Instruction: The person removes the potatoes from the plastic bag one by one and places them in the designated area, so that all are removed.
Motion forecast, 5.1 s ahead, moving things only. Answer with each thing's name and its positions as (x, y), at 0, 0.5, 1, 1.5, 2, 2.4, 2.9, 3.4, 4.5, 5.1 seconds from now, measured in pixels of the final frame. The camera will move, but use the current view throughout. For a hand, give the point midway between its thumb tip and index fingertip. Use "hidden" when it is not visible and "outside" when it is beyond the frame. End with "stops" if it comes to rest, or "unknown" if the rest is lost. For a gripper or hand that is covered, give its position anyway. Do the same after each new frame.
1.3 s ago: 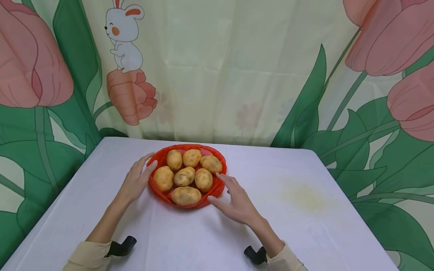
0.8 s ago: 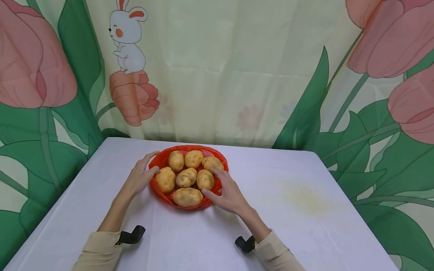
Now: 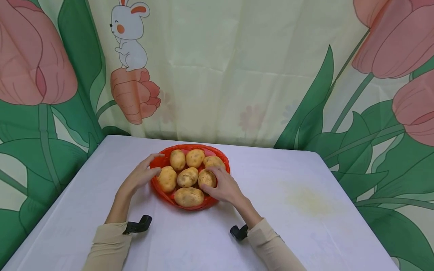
oval yellow potato: (207, 179) (207, 179) (206, 181) (206, 180) (213, 181) (221, 185) (230, 186) (243, 180) (244, 173) (242, 172)
right hand: (205, 178) (205, 179) (204, 181) (206, 180) (212, 181) (220, 185) (230, 186) (242, 181) (243, 173) (242, 173)

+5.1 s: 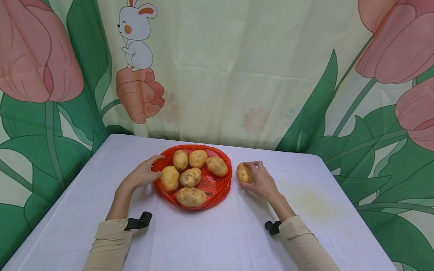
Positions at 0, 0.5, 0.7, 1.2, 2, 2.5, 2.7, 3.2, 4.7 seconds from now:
right hand: (244, 175) (245, 174) (244, 173) (234, 171) (219, 166) (217, 164) (216, 163) (215, 166) (222, 172)

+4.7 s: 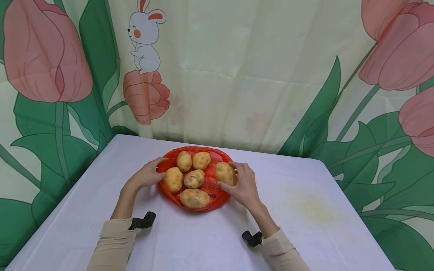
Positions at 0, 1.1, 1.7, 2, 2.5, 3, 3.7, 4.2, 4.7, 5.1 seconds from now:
oval yellow potato: (225, 174) (247, 174) (262, 173) (266, 174) (267, 179) stops
right hand: (225, 174) (249, 174) (265, 171) (269, 174) (271, 177) (270, 178) (269, 177) (261, 177) (247, 175) (234, 175)

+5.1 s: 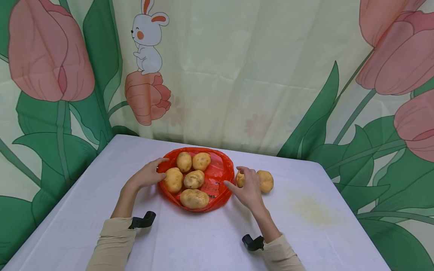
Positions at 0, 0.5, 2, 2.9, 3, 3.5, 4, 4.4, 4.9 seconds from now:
blemished yellow potato: (194, 179) (194, 179) (193, 179) (197, 178) (198, 178) (203, 176) (208, 178) (213, 181) (222, 185)
right hand: (234, 176) (216, 176) (195, 176) (195, 176) (196, 176) (201, 174) (206, 177) (212, 181) (222, 185)

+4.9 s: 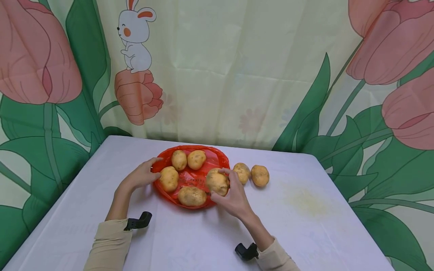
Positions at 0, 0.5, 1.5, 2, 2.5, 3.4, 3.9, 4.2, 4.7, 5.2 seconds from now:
blemished yellow potato: (218, 182) (227, 182) (248, 180) (264, 176) (275, 174) (282, 175) (281, 176) stops
right hand: (217, 183) (227, 184) (249, 180) (267, 175) (278, 173) (286, 173) (284, 176) (283, 176) (283, 176) (284, 172)

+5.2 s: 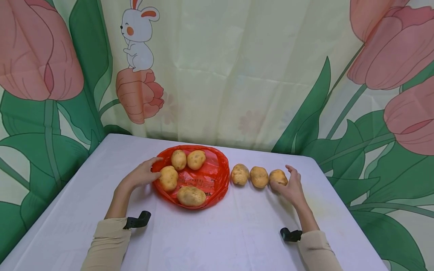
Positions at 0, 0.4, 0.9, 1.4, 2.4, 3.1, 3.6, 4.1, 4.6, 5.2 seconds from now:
long yellow potato: (192, 196) (192, 196) (192, 196) (192, 196) (192, 196) (192, 196) (191, 197) (193, 196) (197, 191) (208, 190)
right hand: (283, 174) (278, 172) (264, 172) (244, 174) (208, 184) (192, 191) (191, 197) (191, 197) (197, 192) (207, 190)

